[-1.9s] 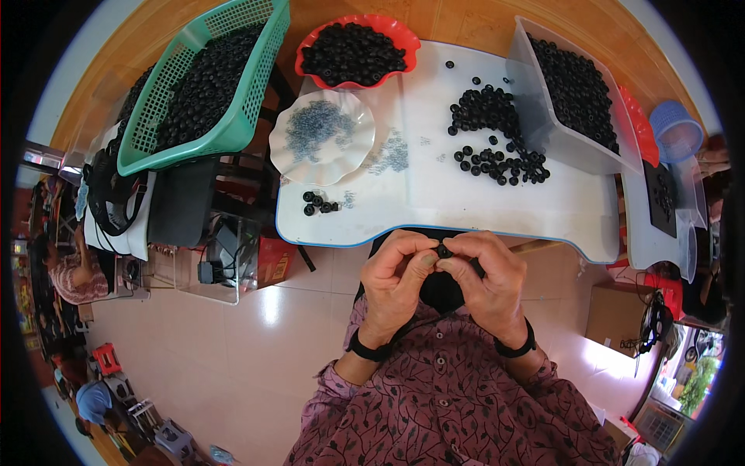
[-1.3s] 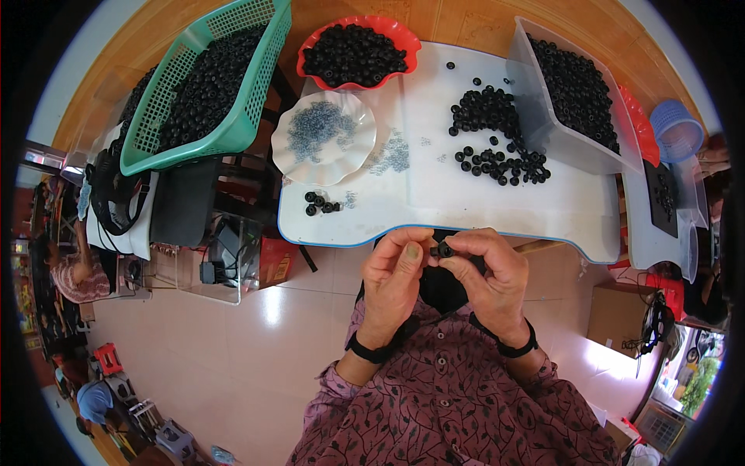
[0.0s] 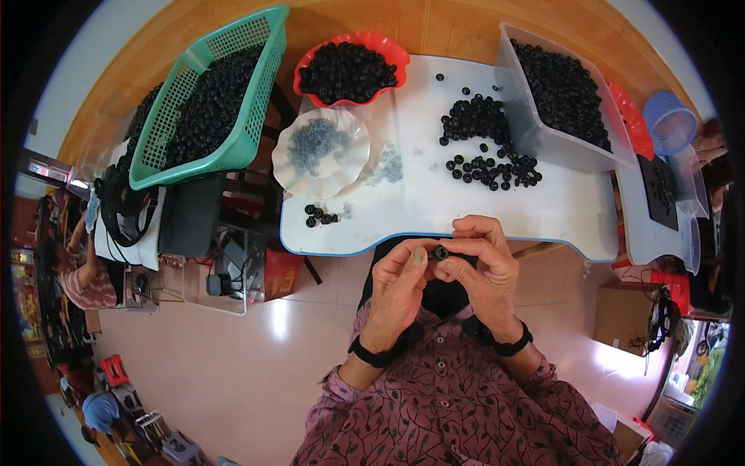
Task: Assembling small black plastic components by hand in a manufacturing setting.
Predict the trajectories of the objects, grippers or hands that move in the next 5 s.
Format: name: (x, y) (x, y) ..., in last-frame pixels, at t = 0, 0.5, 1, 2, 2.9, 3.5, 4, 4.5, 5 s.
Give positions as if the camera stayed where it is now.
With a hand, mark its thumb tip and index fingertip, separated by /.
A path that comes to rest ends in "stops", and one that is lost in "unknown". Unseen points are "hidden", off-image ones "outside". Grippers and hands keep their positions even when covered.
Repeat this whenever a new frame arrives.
small black plastic insert cap: hidden hidden hidden hidden (462, 254) (458, 254) (462, 254) (456, 251) (449, 245)
left hand: (417, 251)/(439, 242) (421, 256)/(442, 244) (440, 267)/(452, 256) (421, 261)/(439, 261) (440, 262)/(451, 241) (431, 255)/(447, 241) (429, 253)/(445, 243) (420, 245)/(436, 236) (425, 241)/(440, 232)
right hand: (443, 265)/(447, 243) (446, 264)/(449, 245) (427, 288)/(444, 238) (440, 269)/(435, 253) (465, 260)/(463, 246) (465, 261)/(461, 247) (467, 259)/(463, 244) (462, 256)/(457, 243) (456, 251)/(453, 238)

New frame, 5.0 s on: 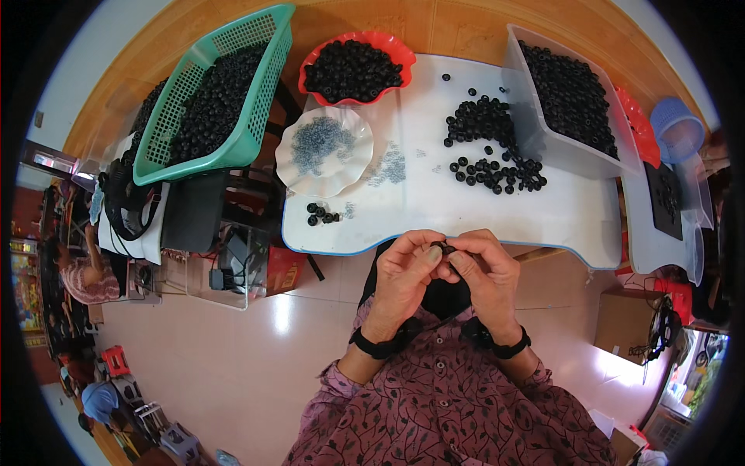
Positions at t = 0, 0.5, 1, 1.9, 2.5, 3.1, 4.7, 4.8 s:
small black plastic insert cap: (449, 249) (447, 238) (452, 232) (445, 235) (445, 239) (444, 241) hidden hidden
left hand: (426, 244)/(441, 236) (424, 235)/(439, 226) (428, 234)/(440, 218) (430, 242)/(437, 222) (429, 242)/(436, 225) (428, 244)/(433, 228) (432, 247)/(432, 239) (429, 248)/(429, 238)
right hand: (456, 255)/(453, 243) (454, 246)/(451, 233) (457, 239)/(455, 227) (451, 238)/(449, 229) (449, 242)/(449, 232) (448, 242)/(448, 231) (439, 257)/(438, 243) (442, 258)/(439, 241)

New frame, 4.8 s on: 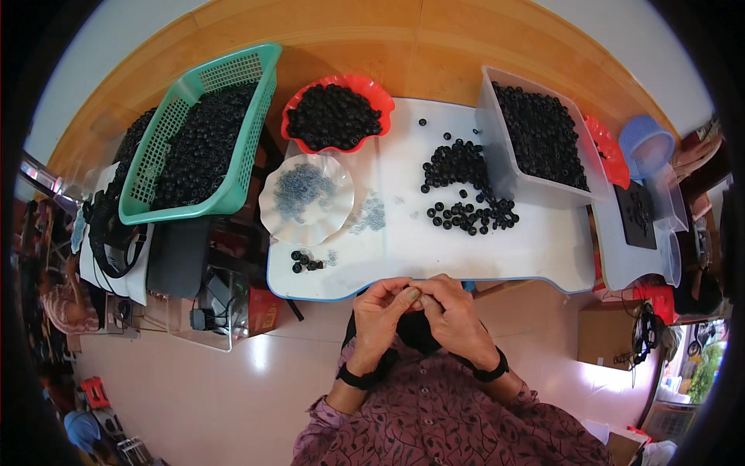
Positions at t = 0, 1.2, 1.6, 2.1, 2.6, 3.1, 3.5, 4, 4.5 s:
small black plastic round housing: hidden (405, 298) (389, 280) hidden hidden hidden hidden hidden hidden
left hand: (411, 291)/(411, 280) (388, 298)/(412, 281) (375, 267)/(394, 266) (329, 126)/(357, 132) outside unknown
right hand: (424, 299)/(420, 284) (439, 303)/(423, 268) (440, 299)/(430, 287) (462, 294)/(453, 286) (446, 311)/(447, 297) (443, 321)/(449, 305) (440, 321)/(447, 306) (434, 327)/(439, 312) (436, 331)/(440, 317)

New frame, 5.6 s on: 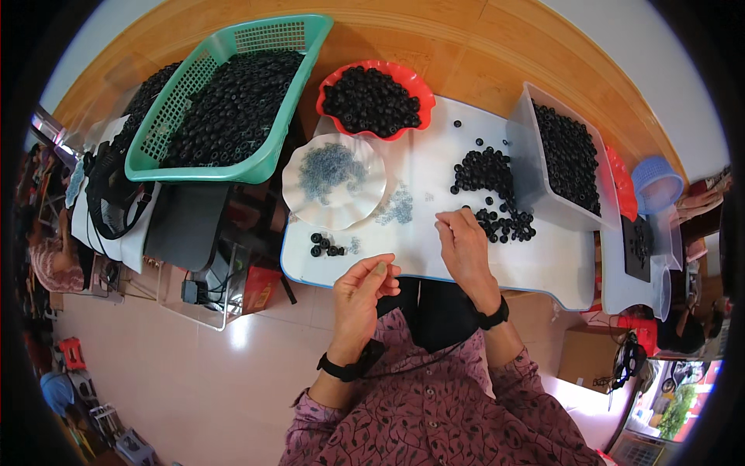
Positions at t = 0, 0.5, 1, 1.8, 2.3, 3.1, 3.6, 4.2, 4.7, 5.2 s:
small black plastic round housing: hidden hidden (465, 209) (465, 209) (465, 209) hidden hidden (464, 240) (449, 252) (451, 262)
tiny metal spring: (430, 198) (432, 209) (434, 220) (440, 253) (467, 240) hidden hidden (467, 240) (468, 249) (466, 263)
left hand: (381, 265)/(391, 256) (383, 262)/(393, 255) (401, 256)/(407, 248) (433, 252)/(435, 255) (449, 240)/(448, 241) (451, 226)/(455, 213) (454, 227)/(458, 217) (461, 252)/(461, 230) (441, 260)/(447, 239) (445, 270)/(449, 251)
right hand: (442, 226)/(441, 217) (435, 206)/(436, 202) (440, 227)/(441, 221) (444, 262)/(447, 251) (469, 248)/(470, 245) (469, 245)/(470, 241) (470, 247)/(471, 241) (469, 244)/(471, 240) (472, 252)/(473, 247) (470, 269)/(469, 262)

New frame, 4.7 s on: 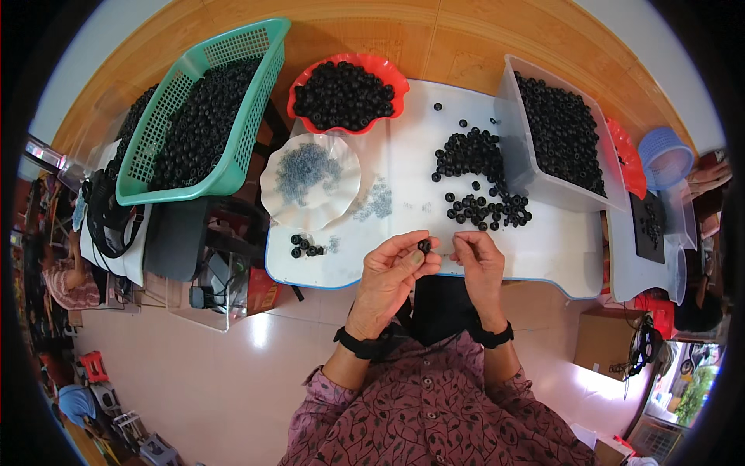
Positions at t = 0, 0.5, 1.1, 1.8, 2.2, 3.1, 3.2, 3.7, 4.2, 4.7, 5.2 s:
small black plastic round housing: (424, 246) (428, 255) (432, 260) (431, 273) (426, 272) hidden hidden hidden hidden hidden hidden
tiny metal spring: (453, 239) (444, 256) (440, 260) hidden hidden hidden hidden hidden hidden hidden hidden
bunch of loose black plastic rings: (469, 155) (469, 155) (469, 155) (469, 155) (469, 155) (469, 155) (469, 155) (471, 153) (472, 171) (476, 166) (476, 166)
left hand: (418, 254)/(424, 231) (424, 264)/(428, 244) (433, 270)/(434, 250) (430, 283)/(434, 266) (423, 278)/(428, 261) (406, 264)/(413, 255) stops
right hand: (459, 242)/(460, 236) (451, 261)/(450, 254) (446, 266)/(447, 258) (440, 274)/(441, 273) (438, 271)/(436, 271) (456, 238)/(455, 232) (466, 217)/(460, 208) (469, 187)/(442, 150) (482, 195)/(460, 184) (454, 208)/(443, 198) (437, 215)/(439, 210)

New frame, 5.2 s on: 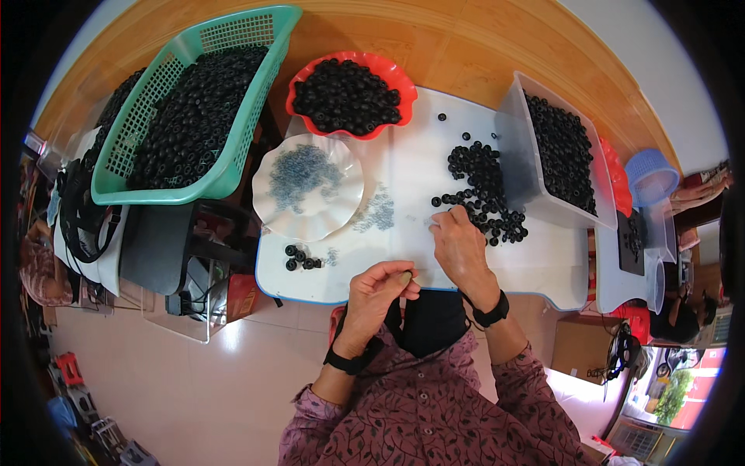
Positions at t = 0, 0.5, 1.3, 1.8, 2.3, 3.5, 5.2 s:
small black plastic insert cap: hidden hidden hidden hidden hidden (505, 237) (470, 256)
right hand: (437, 228)/(438, 223) (427, 228)/(431, 225) (415, 223)/(415, 219) (415, 238)/(415, 233) (494, 265)/(496, 261) (506, 248)/(510, 236) (478, 260)/(469, 246)

